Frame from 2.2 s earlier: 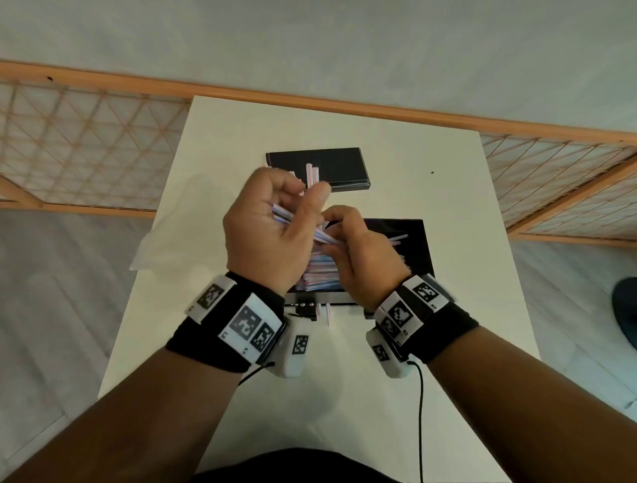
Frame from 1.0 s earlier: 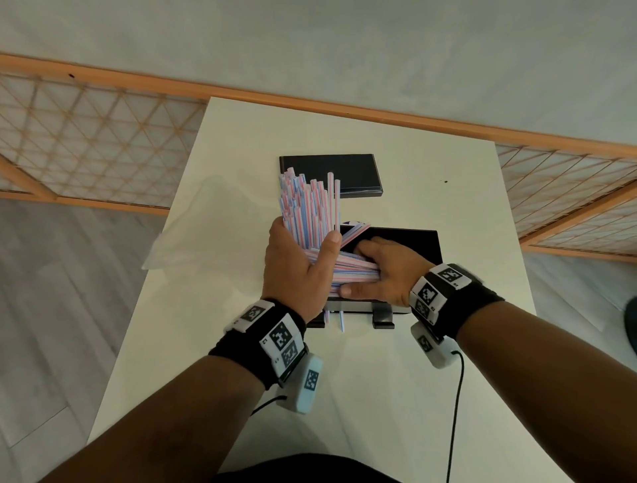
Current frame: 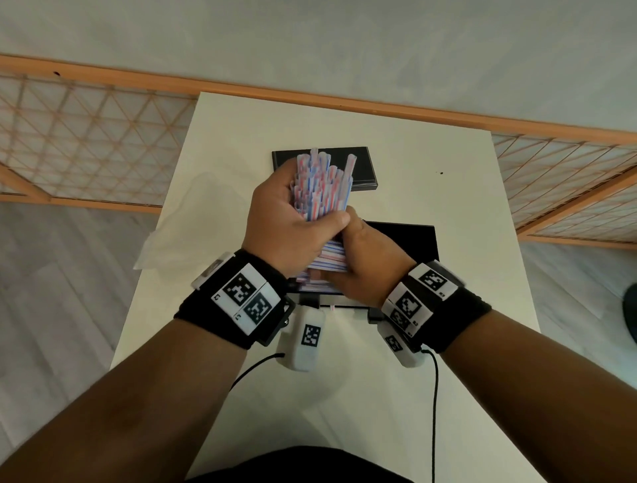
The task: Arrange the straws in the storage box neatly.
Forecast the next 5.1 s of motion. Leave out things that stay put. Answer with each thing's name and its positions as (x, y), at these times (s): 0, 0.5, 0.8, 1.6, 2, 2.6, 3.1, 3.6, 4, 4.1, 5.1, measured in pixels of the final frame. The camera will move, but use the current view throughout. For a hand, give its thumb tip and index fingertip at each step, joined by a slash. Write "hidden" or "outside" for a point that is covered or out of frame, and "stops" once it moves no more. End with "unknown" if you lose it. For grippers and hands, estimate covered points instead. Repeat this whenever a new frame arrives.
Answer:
bundle of pink and blue striped straws: (322, 201) (292, 222) stops
left hand: (338, 218)/(328, 185) (314, 211)/(286, 201) (326, 221)/(286, 203) (295, 202)/(286, 201) (303, 204)/(280, 200) (305, 210)/(280, 204) (303, 207)/(282, 209) (300, 209)/(281, 207) (315, 210)/(283, 207) (327, 222)/(288, 211) (329, 196)/(259, 126)
right hand: (315, 273)/(325, 218) (334, 289)/(347, 249) (332, 279)/(345, 244) (362, 254)/(352, 236) (353, 275)/(352, 252) (330, 282)/(348, 261) (359, 211)/(351, 221) (335, 290)/(357, 252) (331, 289)/(331, 257) (331, 287)/(334, 251) (395, 205)/(386, 205)

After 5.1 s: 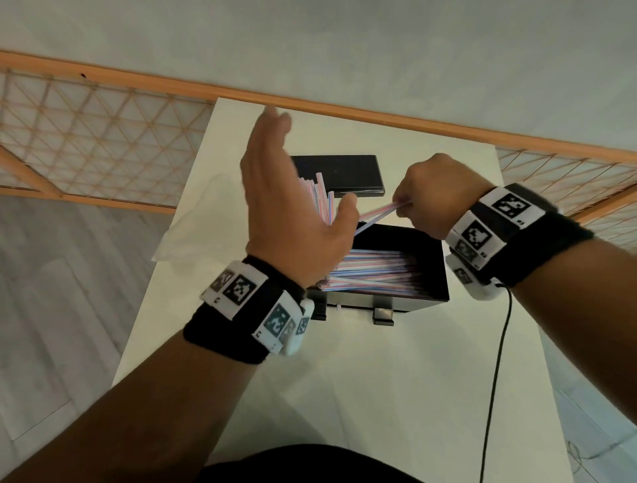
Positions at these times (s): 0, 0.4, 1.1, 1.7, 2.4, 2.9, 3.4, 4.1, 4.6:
bundle of pink and blue striped straws: (320, 207) (320, 207) (320, 207) (324, 220) (341, 212) (322, 213) (318, 215) (310, 210) (314, 222)
left hand: (346, 194)/(285, 128) (400, 206)/(386, 223) (368, 183)/(354, 184) (308, 191)/(266, 192) (356, 227)/(341, 193) (338, 210)/(309, 208) (343, 233)/(310, 223) (329, 211)/(314, 208) (307, 183)/(261, 171)
right hand: (404, 208)/(395, 208) (433, 180)/(438, 189) (361, 243)/(371, 255) (330, 297)/(348, 249) (315, 266)/(342, 216) (336, 288)/(351, 253) (331, 267)/(360, 262) (327, 230)/(339, 238) (347, 192)/(343, 193)

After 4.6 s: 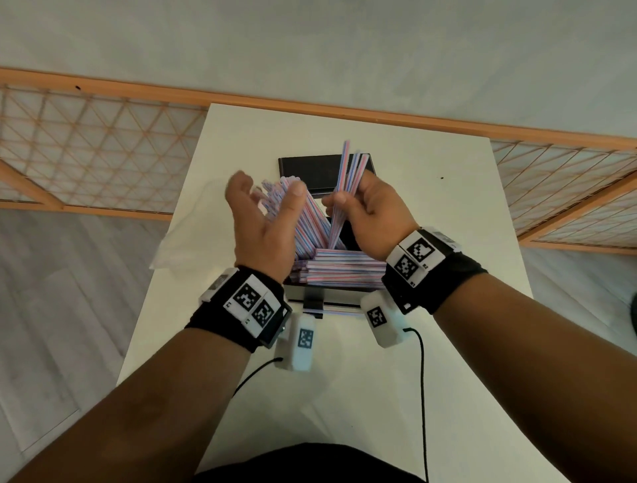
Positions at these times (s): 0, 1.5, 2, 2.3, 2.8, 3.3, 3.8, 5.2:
bundle of pink and blue striped straws: (302, 221) (312, 207) (324, 209) (300, 217) stops
a few striped straws: (336, 312) (336, 312) (336, 312) (336, 312) (336, 312) (341, 312) (342, 312) (372, 256)
left hand: (296, 183)/(252, 173) (346, 219)/(316, 189) (354, 230)/(337, 199) (332, 216)/(304, 209) (337, 246)/(307, 225) (335, 247)/(306, 226) (336, 247)/(307, 226) (306, 216)/(302, 212)
right hand: (338, 191)/(334, 191) (310, 269)/(329, 232) (324, 249)/(336, 218) (343, 272)/(363, 255) (334, 265)/(351, 257) (353, 335)/(355, 315) (371, 348)/(372, 342) (420, 318)/(422, 306)

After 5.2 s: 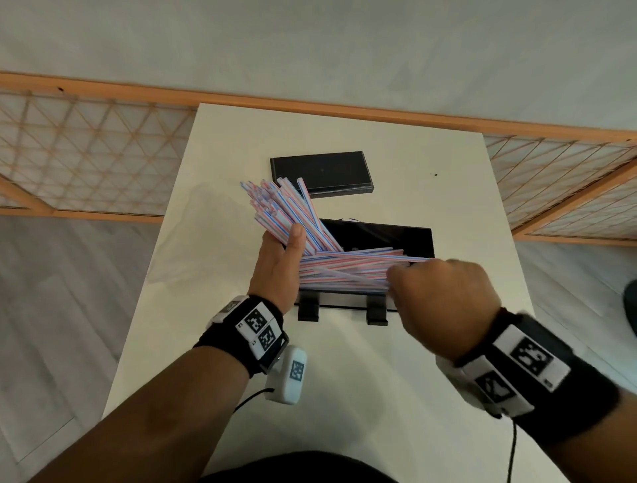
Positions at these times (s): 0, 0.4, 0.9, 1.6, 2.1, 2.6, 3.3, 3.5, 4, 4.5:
bundle of pink and blue striped straws: (293, 219) (293, 217) (292, 218) (294, 211) (302, 218) (305, 233) (303, 239) (306, 243) (299, 245) (304, 246)
a few striped straws: (366, 259) (339, 258) hidden hidden hidden hidden hidden hidden hidden hidden
left hand: (298, 220)/(294, 214) (320, 233)/(303, 220) (318, 229)/(305, 213) (325, 214)/(308, 191) (332, 226)/(317, 206) (302, 212)/(275, 199) (255, 195)/(270, 215) (265, 197)/(247, 208) (242, 201)/(261, 223) (261, 202)/(276, 223)
right hand: (416, 320)/(418, 308) (350, 272)/(344, 263) (318, 252)/(336, 252) (331, 242)/(321, 223) (301, 257)/(306, 222) (303, 260)/(321, 224) (313, 266)/(328, 242) (323, 277)/(336, 235) (310, 257)/(317, 245) (315, 289)/(330, 236)

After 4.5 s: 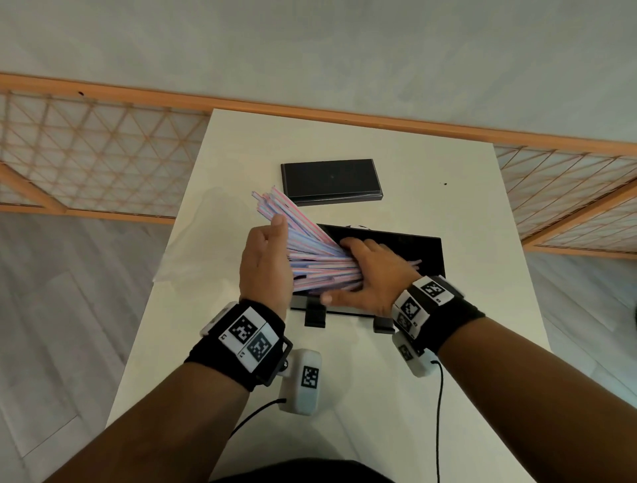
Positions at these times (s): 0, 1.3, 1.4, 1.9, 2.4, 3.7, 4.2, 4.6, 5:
bundle of pink and blue striped straws: (315, 253) (319, 246) (320, 247) (320, 247) (327, 249) (330, 250) (330, 246) (330, 254) (326, 249)
left hand: (275, 209)/(288, 230) (264, 213)/(257, 232) (261, 212)/(254, 234) (287, 257)/(278, 257) (285, 221)/(267, 211) (323, 245)/(299, 234) (303, 234)/(297, 235) (315, 162)/(307, 167) (276, 159)/(263, 184)
right hand: (325, 296)/(340, 243) (327, 290)/(335, 273) (329, 293)/(338, 271) (323, 299)/(343, 263) (332, 274)/(351, 242) (363, 282)/(362, 266) (352, 280)/(357, 273) (342, 263)/(354, 239) (356, 257)/(368, 265)

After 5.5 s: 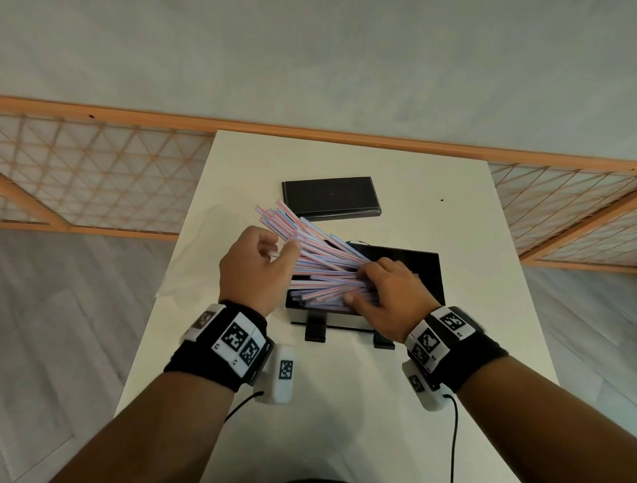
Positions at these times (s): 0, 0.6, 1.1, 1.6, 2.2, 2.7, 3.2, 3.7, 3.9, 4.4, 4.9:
left hand: (290, 238)/(279, 246) (297, 244)/(289, 277) (298, 235)/(294, 272) (295, 236)/(298, 242) (302, 237)/(294, 251) (293, 266)/(287, 268) (309, 269)/(309, 279) (285, 240)/(280, 252) (299, 235)/(294, 250) (300, 246)/(283, 251) (291, 242)/(286, 261)
right hand: (344, 295)/(356, 277) (333, 296)/(344, 275) (319, 300)/(346, 275) (319, 302)/(342, 279) (331, 295)/(357, 281) (324, 304)/(333, 278) (317, 303)/(333, 275) (303, 300)/(328, 283) (319, 299)/(344, 280) (328, 308)/(347, 280) (331, 307)/(348, 280)

